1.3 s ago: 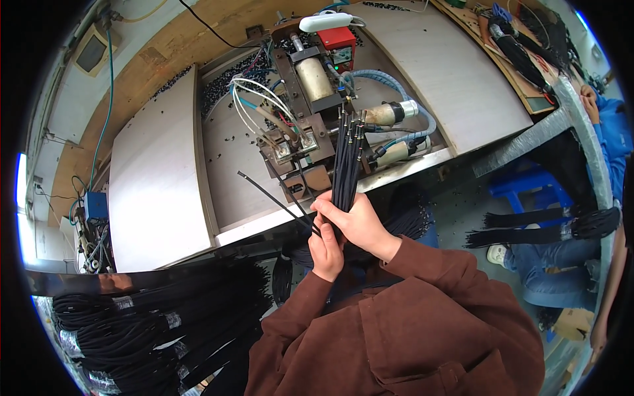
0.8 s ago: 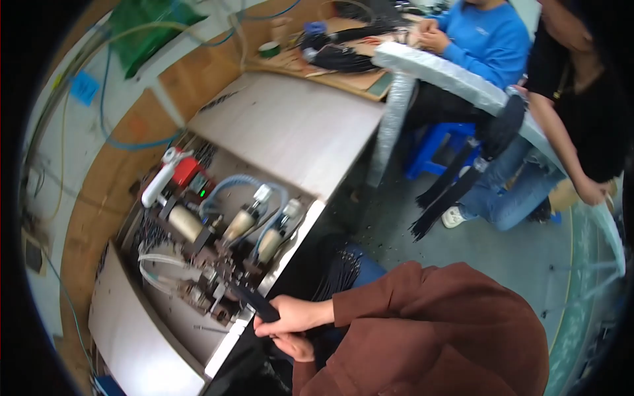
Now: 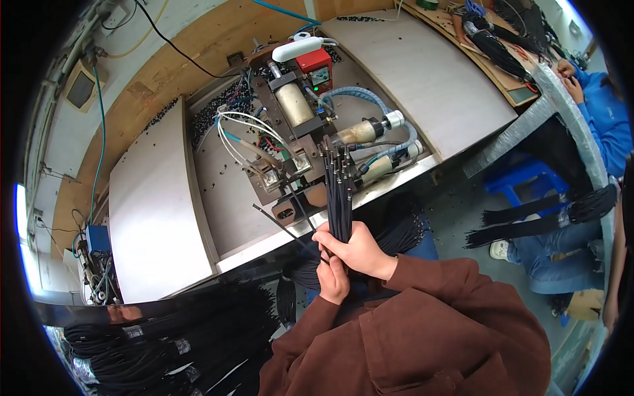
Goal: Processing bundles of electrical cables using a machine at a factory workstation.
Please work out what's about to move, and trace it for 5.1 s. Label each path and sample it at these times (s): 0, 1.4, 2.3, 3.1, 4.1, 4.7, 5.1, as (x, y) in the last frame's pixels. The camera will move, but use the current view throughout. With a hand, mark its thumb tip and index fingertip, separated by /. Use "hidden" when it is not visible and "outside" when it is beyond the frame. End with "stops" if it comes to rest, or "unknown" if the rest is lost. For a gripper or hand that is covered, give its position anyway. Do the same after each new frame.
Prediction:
taped bundle of black cables: (340, 210) (335, 209) (374, 251) (363, 258) (387, 271) (541, 250) (547, 259)
left hand: (335, 256)/(339, 243) (338, 256)/(333, 240) (371, 269)/(364, 240) (353, 275)/(343, 248) (281, 316)/(286, 297) (469, 310)/(474, 294) (511, 350)/(535, 314)
right hand: (318, 236)/(319, 240) (316, 232)/(317, 237) (437, 226)/(434, 228) (468, 251)/(472, 247) (522, 291)/(529, 288) (610, 213)/(617, 198) (466, 318)/(499, 283)

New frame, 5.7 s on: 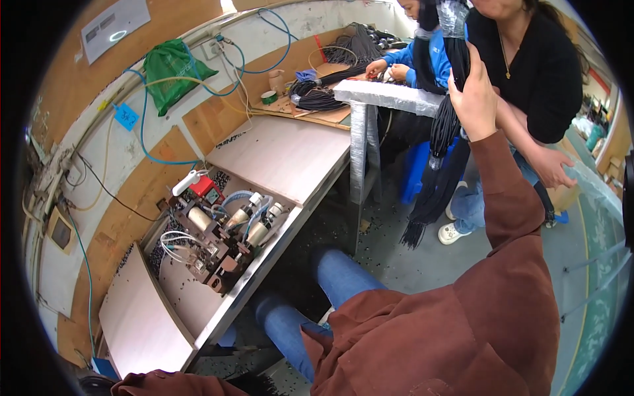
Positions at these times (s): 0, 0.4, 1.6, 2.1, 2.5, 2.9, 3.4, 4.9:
taped bundle of black cables: (455, 64) (445, 131) hidden hidden hidden hidden (448, 136) (448, 136)
left hand: outside/(90, 325) (129, 316)/(137, 226) outside outside outside outside outside/(213, 382) (542, 261)/(469, 118)
right hand: (449, 72)/(468, 47) (455, 132)/(461, 116) (326, 309)/(325, 305) (323, 306)/(320, 304) (319, 305)/(320, 304) (288, 317)/(280, 315) outside (313, 391)/(267, 357)

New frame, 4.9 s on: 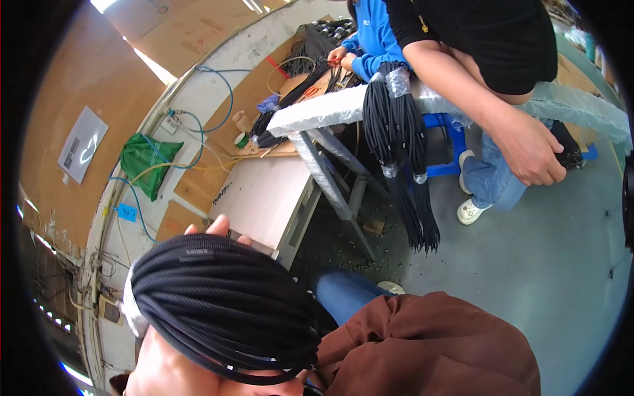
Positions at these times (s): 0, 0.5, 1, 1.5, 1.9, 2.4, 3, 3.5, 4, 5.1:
taped bundle of black cables: (218, 307) (146, 335) (302, 352) (337, 342) (342, 330) (305, 299) (285, 286) (280, 316) (252, 337) (247, 348)
left hand: outside/(217, 237) (129, 375)/(130, 326) outside/(254, 392) (333, 349)/(317, 327) (339, 348)/(329, 340) (304, 364)/(295, 358) (313, 309)/(290, 291) (311, 328)/(310, 324) (285, 335)/(287, 334) (268, 341)/(268, 337)
right hand: outside/(235, 385) (232, 336)/(213, 315) (316, 353)/(286, 350) (342, 348)/(349, 346) (342, 306)/(336, 315) (289, 256)/(283, 256) (265, 273)/(265, 271) (251, 314)/(256, 313) (246, 336)/(246, 333) (251, 330)/(253, 332)

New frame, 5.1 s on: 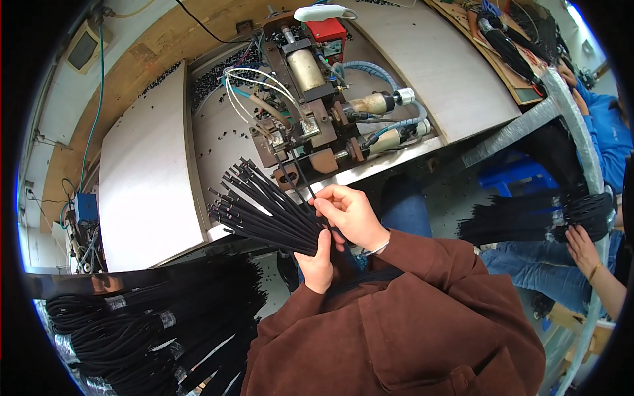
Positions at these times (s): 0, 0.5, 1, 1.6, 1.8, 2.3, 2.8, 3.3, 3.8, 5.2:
taped bundle of black cables: (282, 220) (283, 219) (279, 248) (322, 223) (322, 226) (322, 238) (299, 232) (303, 234) (299, 234) (311, 239)
left hand: (327, 230)/(327, 224) (327, 229)/(326, 222) (327, 242)/(330, 231) (348, 241)/(343, 235) (353, 241)/(346, 234) (358, 247)/(348, 235) (337, 242)/(334, 235) (339, 242)/(338, 239) (335, 244)/(334, 240) (349, 246)/(355, 242)
right hand: (319, 202)/(316, 204) (317, 204)/(313, 208) (333, 240)/(328, 233) (398, 246)/(395, 243) (400, 245)/(397, 244) (396, 254)/(392, 249) (349, 305)/(341, 309) (359, 371)/(350, 367) (352, 345)/(324, 320) (359, 253)/(370, 240)

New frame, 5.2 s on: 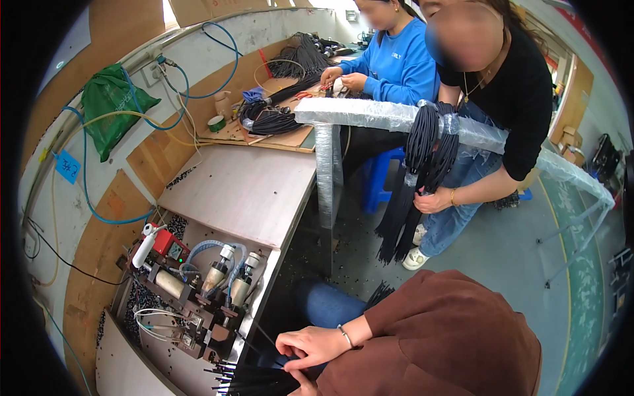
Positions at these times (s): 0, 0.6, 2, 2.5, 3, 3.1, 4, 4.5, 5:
taped bundle of black cables: (260, 380) (264, 382) (241, 382) (233, 379) (232, 376) (232, 376) (241, 380) stops
left hand: (289, 365)/(293, 358) (290, 359)/(286, 354) (273, 367)/(268, 363) (266, 365)/(263, 361) (264, 364)/(260, 360) (264, 364)/(260, 360) (277, 368)/(268, 363) stops
right hand: (291, 366)/(290, 353) (281, 362)/(276, 356) (253, 359)/(256, 361) (247, 355)/(251, 360) (245, 356)/(251, 360) (245, 356)/(250, 360) (257, 359)/(260, 362) (251, 360)/(256, 363) (258, 365)/(260, 365)

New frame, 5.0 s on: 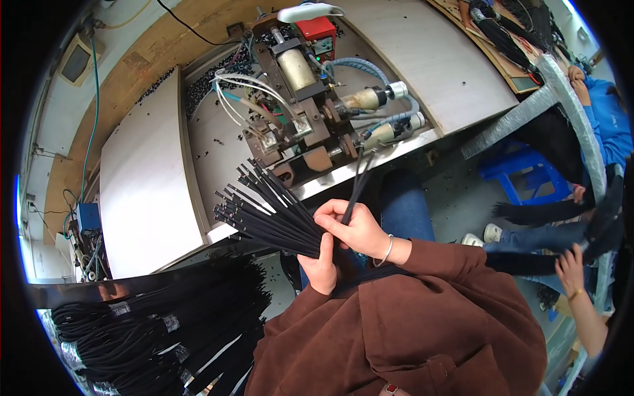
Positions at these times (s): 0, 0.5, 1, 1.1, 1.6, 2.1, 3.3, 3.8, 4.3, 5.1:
right hand: (319, 220)/(319, 221) (320, 211)/(319, 213) (313, 208)/(313, 209) (313, 207)/(314, 209) (321, 215)/(320, 214) (315, 205)/(315, 213) (316, 199)/(314, 202) (312, 202)/(311, 205) (315, 203)/(314, 204) (307, 205)/(306, 207)

